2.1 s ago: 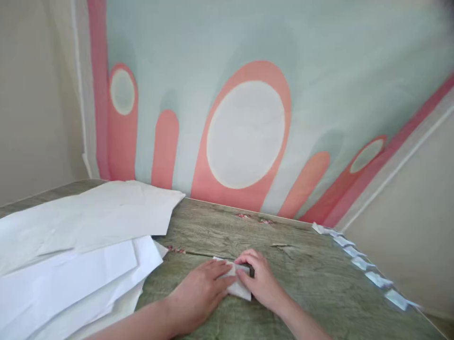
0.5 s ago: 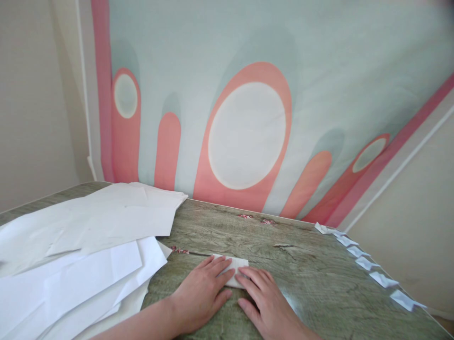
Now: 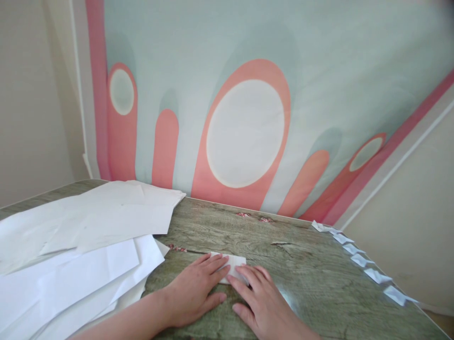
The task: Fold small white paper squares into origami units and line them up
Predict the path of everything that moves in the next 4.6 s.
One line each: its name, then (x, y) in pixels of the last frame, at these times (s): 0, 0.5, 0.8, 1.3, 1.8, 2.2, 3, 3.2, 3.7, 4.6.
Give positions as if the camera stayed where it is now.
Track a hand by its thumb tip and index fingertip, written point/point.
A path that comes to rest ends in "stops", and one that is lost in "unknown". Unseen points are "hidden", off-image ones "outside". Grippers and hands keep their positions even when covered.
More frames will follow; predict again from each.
left hand: (222, 300)/(235, 271) (222, 300)/(235, 271) (223, 300)/(235, 270) (224, 301)/(225, 287) (227, 314)/(229, 286) (229, 313)/(228, 285) (231, 319)/(228, 286) (233, 322)/(232, 284) (229, 315)/(221, 288) (222, 311)/(213, 298)
right hand: (235, 308)/(228, 280) (232, 313)/(226, 282) (232, 318)/(227, 285) (231, 317)/(226, 282) (230, 319)/(228, 284) (230, 320)/(236, 284) (238, 299)/(233, 283) (238, 300)/(232, 285) (239, 298)/(231, 285) (249, 288)/(243, 285)

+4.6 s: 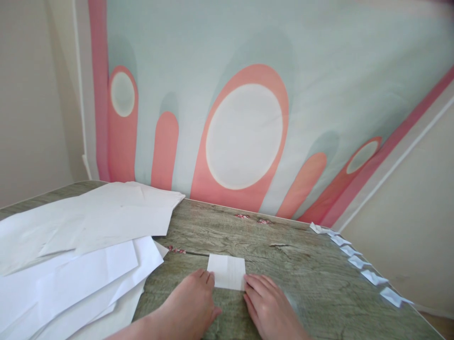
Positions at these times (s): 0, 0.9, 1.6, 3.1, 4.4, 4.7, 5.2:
small folded white paper: (226, 271) (225, 277) (228, 277) (229, 283) (228, 276) stops
left hand: (220, 313)/(211, 300) (220, 284)/(229, 283) (229, 271)/(235, 263) (222, 296)/(219, 301) (225, 309)/(233, 294) (227, 322)/(233, 292) (229, 325)/(233, 292)
right hand: (247, 290)/(241, 286) (245, 303)/(230, 291) (245, 294)/(241, 273) (239, 305)/(230, 305) (244, 285)/(246, 298) (245, 285)/(247, 296) (245, 284)/(248, 294)

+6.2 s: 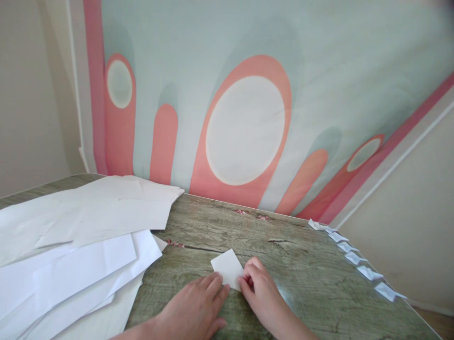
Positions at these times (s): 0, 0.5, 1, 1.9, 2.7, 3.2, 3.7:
right hand: (244, 279)/(247, 288) (245, 278)/(246, 288) (244, 278)/(245, 286) (245, 279)/(245, 287) (244, 278)/(245, 286) (237, 292)/(229, 290) (233, 295)/(230, 295)

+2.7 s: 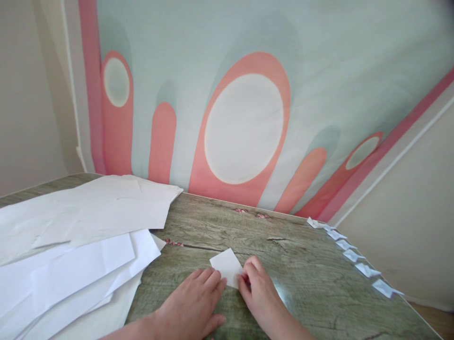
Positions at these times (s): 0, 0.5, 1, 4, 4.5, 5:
small folded white paper: (226, 270) (226, 268) (226, 268) (225, 280) stops
right hand: (243, 276)/(244, 284) (236, 290)/(227, 289) (232, 293)/(229, 293) (241, 291)/(232, 280) stops

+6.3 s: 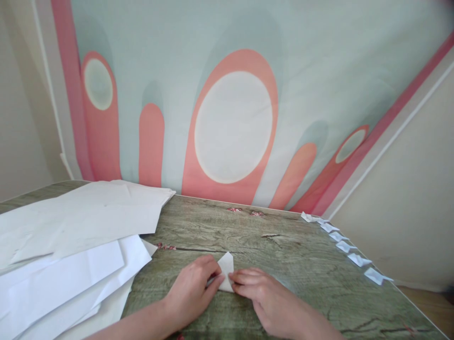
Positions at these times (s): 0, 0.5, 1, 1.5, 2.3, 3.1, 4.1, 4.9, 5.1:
small folded white paper: (225, 273) (224, 275) (224, 275) (224, 275) (224, 274) (222, 275) (220, 277) (216, 281) (215, 280)
left hand: (220, 275)/(218, 284) (217, 276)/(217, 284) (216, 277)/(217, 284) (215, 278)/(218, 283) (216, 288)/(221, 289) (224, 324)/(223, 290) (209, 277)/(207, 267) (207, 282)/(206, 270) (205, 281)/(204, 271)
right hand: (252, 299)/(223, 290) (251, 300)/(223, 288) (254, 313)/(225, 302) (252, 313)/(225, 300) (236, 308)/(223, 300) (230, 307)/(224, 300) (224, 304)/(218, 302) (228, 282)/(228, 280) (229, 282)/(226, 271)

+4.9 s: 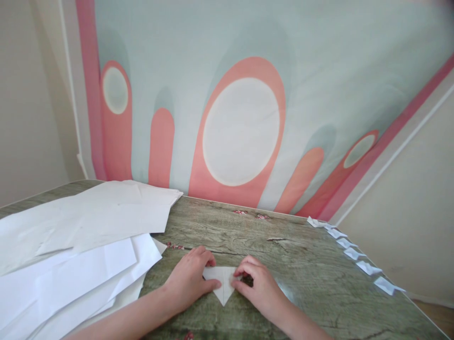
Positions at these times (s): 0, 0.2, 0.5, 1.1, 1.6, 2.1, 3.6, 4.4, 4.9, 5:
left hand: (214, 282)/(213, 270) (212, 281)/(212, 271) (212, 281)/(212, 270) (212, 282)/(212, 271) (213, 285)/(212, 268) (213, 284)/(213, 271) (214, 285)/(213, 271) (213, 286)/(217, 269) (214, 285)/(220, 277) (213, 283)/(218, 278)
right hand: (235, 283)/(235, 281) (235, 283)/(232, 272) (235, 280)/(232, 269) (236, 282)/(236, 269) (235, 283)/(238, 270) (237, 284)/(239, 271) (238, 284)/(237, 272) (237, 285)/(233, 272) (227, 282)/(224, 276) (227, 282)/(226, 277)

